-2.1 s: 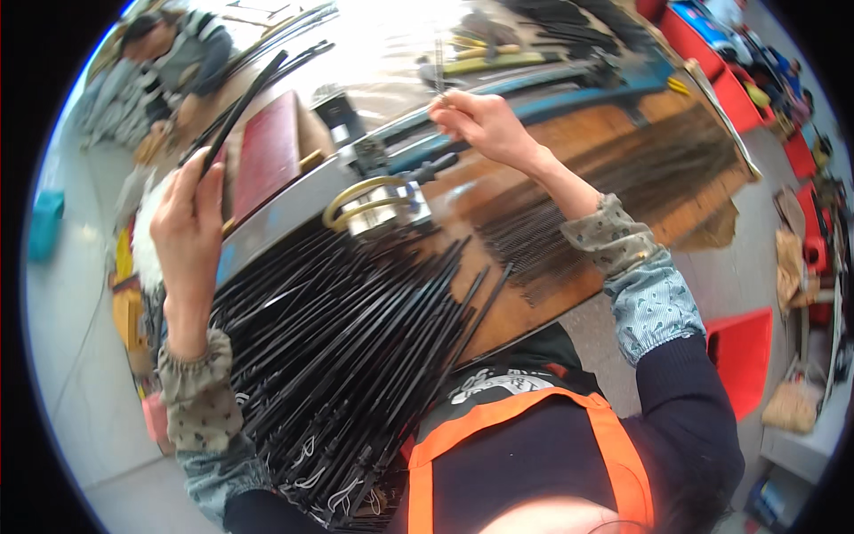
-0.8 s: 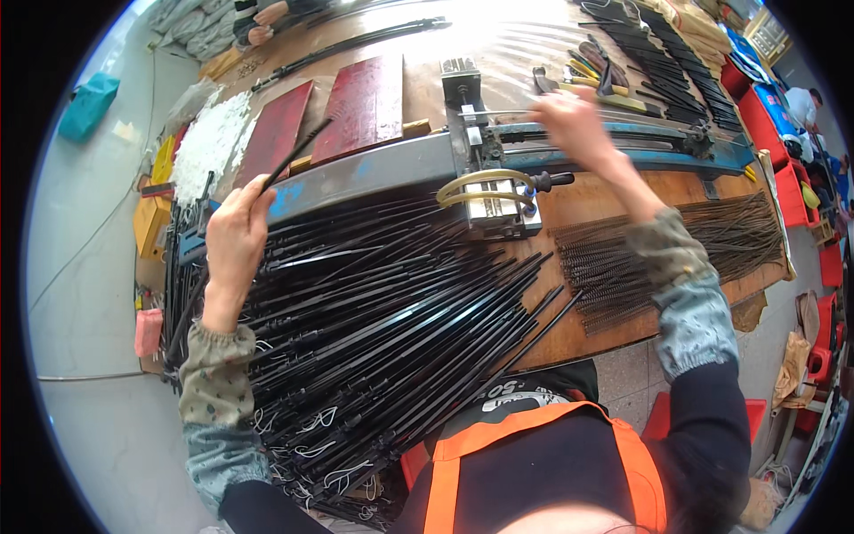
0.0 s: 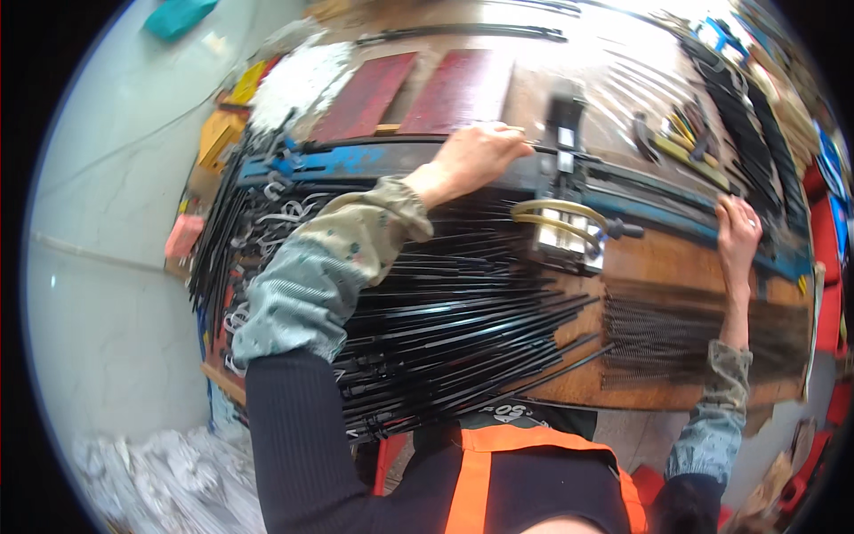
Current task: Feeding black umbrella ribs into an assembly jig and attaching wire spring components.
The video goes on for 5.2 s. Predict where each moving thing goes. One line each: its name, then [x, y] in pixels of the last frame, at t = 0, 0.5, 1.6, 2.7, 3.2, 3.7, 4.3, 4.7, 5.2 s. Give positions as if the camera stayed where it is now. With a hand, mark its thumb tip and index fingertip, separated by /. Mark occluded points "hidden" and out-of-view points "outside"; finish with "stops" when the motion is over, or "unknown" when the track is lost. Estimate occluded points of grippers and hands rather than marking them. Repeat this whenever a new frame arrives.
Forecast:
black umbrella shaft: [447, 139] [473, 145] hidden hidden hidden hidden hidden hidden hidden
black umbrella shaft: hidden hidden hidden [469, 377] [468, 389] [549, 294] [649, 215] [634, 221] [578, 183]
long wire coil spring: hidden hidden hidden hidden hidden [729, 353] [767, 323] [758, 322] [739, 315]
metal jig slider block: [734, 211] [762, 229] stops
left hand: [519, 153]/[515, 147] [508, 146]/[504, 137] [539, 383]/[533, 381] [535, 364]/[531, 359] [551, 375]/[549, 368] [596, 319]/[606, 312] [664, 234]/[686, 231] [653, 243]/[674, 235] [589, 201]/[620, 194]
right hand: [717, 205]/[716, 193] [633, 246]/[641, 219] [624, 333]/[620, 326] [620, 317]/[616, 307] [626, 335]/[609, 310] [623, 353]/[654, 312] [737, 288]/[761, 269] [715, 278]/[735, 265] [680, 258]/[696, 236]

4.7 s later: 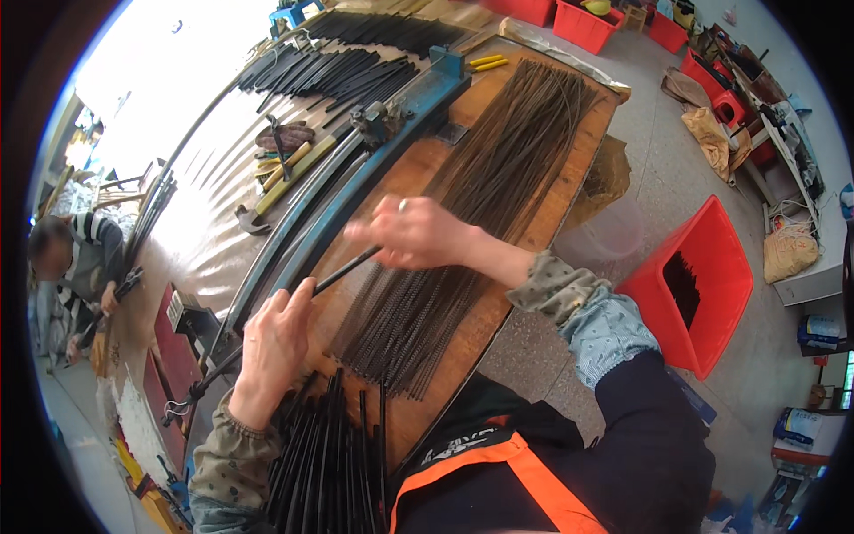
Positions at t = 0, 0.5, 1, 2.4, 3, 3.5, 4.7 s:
black umbrella shaft: [264, 328] [215, 374] [134, 436] [194, 409] [198, 395] [201, 391] hidden
long wire coil spring: [460, 180] [409, 231] [181, 261] [264, 254] [260, 276] hidden hidden
metal jig slider block: [372, 123] [372, 123] [372, 123] [349, 146] [377, 123] stops
left hand: [298, 307]/[300, 280] [235, 364]/[237, 336] [136, 431]/[128, 421] [213, 363]/[209, 363] [210, 355]/[211, 359] [207, 359]/[205, 356] [335, 410]/[331, 414]
right hand: [377, 229]/[363, 206] [310, 296]/[284, 280] [224, 317]/[223, 310] [335, 162]/[336, 159] [326, 281]/[307, 274] [294, 325]/[281, 319] [347, 363]/[345, 352]

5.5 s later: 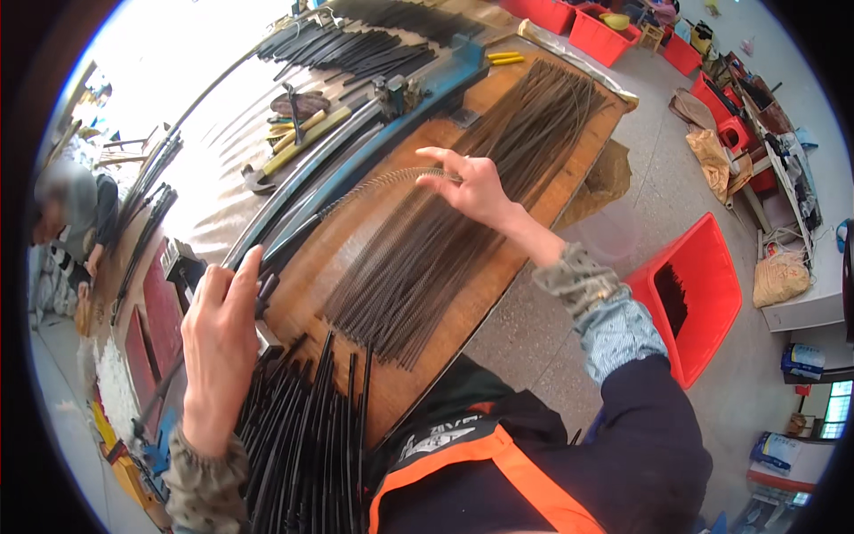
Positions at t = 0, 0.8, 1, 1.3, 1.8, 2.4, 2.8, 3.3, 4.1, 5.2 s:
black umbrella shaft: [220, 304] [204, 310] [189, 351] [115, 381] [129, 445] [138, 442] [144, 443] [147, 445] [137, 450] [174, 361]
long wire coil spring: [447, 174] [415, 174] [383, 200] [221, 207] [86, 283] [97, 287] [90, 285] [106, 294] [90, 294] [269, 204]
metal jig slider block: [392, 96] [392, 96] [392, 96] [392, 96] [392, 96] [392, 96] [392, 96] [392, 96] [392, 96] [366, 112]
left hand: [254, 295]/[264, 243] [226, 296]/[232, 261] [214, 326]/[220, 290] [120, 374]/[108, 351] [129, 437]/[116, 421] [140, 435]/[127, 420] [143, 430]/[131, 416] [146, 437]/[133, 423] [136, 439]/[125, 428] [198, 316]/[192, 309]
right hand: [410, 189]/[407, 150] [335, 230]/[319, 201] [319, 244]/[303, 223] [327, 209]/[319, 197] [169, 299]/[171, 297] [172, 303]/[179, 297] [177, 304]/[172, 298] [196, 317]/[198, 312] [178, 302]/[181, 297] [343, 129]/[346, 125]

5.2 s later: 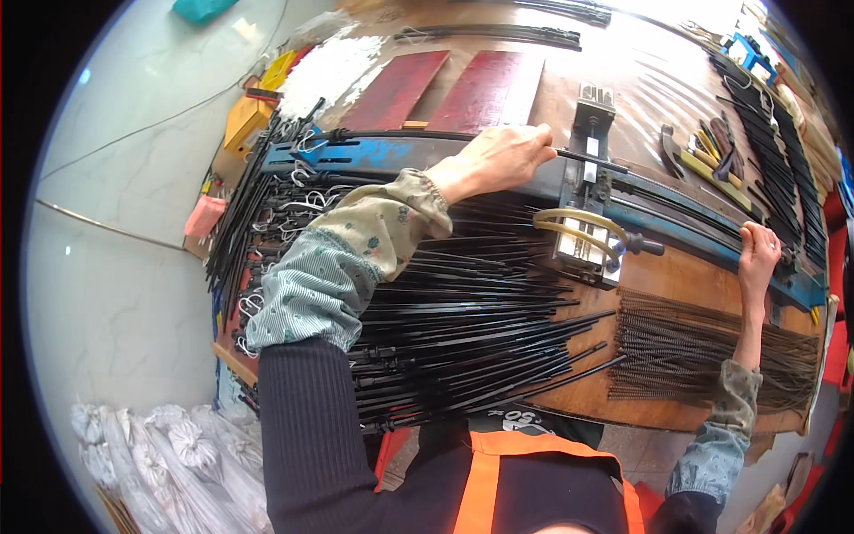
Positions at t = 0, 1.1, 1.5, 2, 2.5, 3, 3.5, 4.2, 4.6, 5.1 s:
black umbrella shaft: [470, 138] [498, 147] [509, 142] hidden hidden hidden hidden hidden hidden hidden
black umbrella shaft: hidden hidden hidden hidden [458, 339] [546, 313] [687, 235] [628, 191] [643, 216] [625, 210]
long wire coil spring: hidden hidden hidden hidden [718, 333] [739, 377] [756, 349] [747, 338] stops
metal jig slider block: [761, 240] [782, 258] stops
left hand: [547, 155]/[545, 142] [543, 151]/[541, 141] [545, 143]/[537, 138] [534, 293]/[532, 296] [576, 329]/[579, 317] [604, 332]/[620, 325] [703, 261]/[726, 247] [662, 225]/[691, 221] [659, 245]/[689, 243] [642, 221]/[675, 216]
right hand: [745, 228]/[747, 227] [648, 257]/[654, 237] [638, 272]/[648, 259] [631, 319]/[641, 322] [645, 303]/[643, 309] [646, 345]/[673, 304] [741, 323]/[753, 307] [725, 315]/[732, 298] [700, 296]/[723, 275] [709, 287]/[736, 262]

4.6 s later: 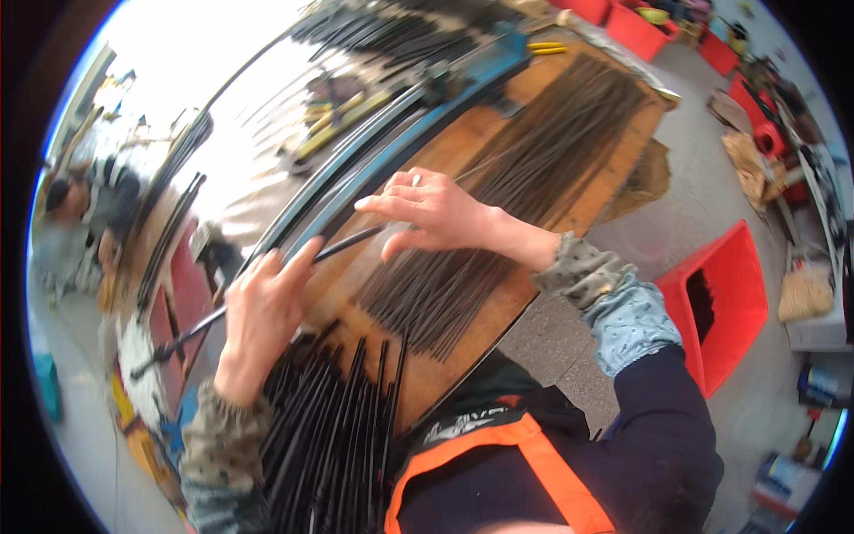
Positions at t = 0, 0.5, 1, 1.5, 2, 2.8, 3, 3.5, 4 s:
black umbrella shaft: [256, 288] [246, 303] [217, 350] [125, 386] [158, 426] [200, 347] [203, 344] [207, 335] [212, 321]
long wire coil spring: [474, 168] [465, 180] [394, 224] [202, 195] [128, 257] [309, 193] [310, 190] [279, 228] hidden
metal jig slider block: [438, 83] [438, 83] [438, 83] [438, 83] [438, 83] [411, 101] [410, 103] [303, 199] [303, 199]
left hand: [298, 272]/[309, 239] [270, 282]/[275, 249] [239, 323]/[239, 290] [130, 377]/[117, 357] [160, 417]/[145, 400] [230, 296]/[224, 298] [233, 294]/[227, 295] [229, 292]/[228, 296] [224, 299]/[218, 290]
right hand: [389, 228]/[377, 194] [367, 227]/[355, 183] [316, 272]/[295, 237] [231, 256]/[231, 251] [230, 298]/[234, 288] [398, 110]/[399, 106] [396, 110]/[399, 106] [359, 230]/[341, 213] [322, 275]/[312, 267]

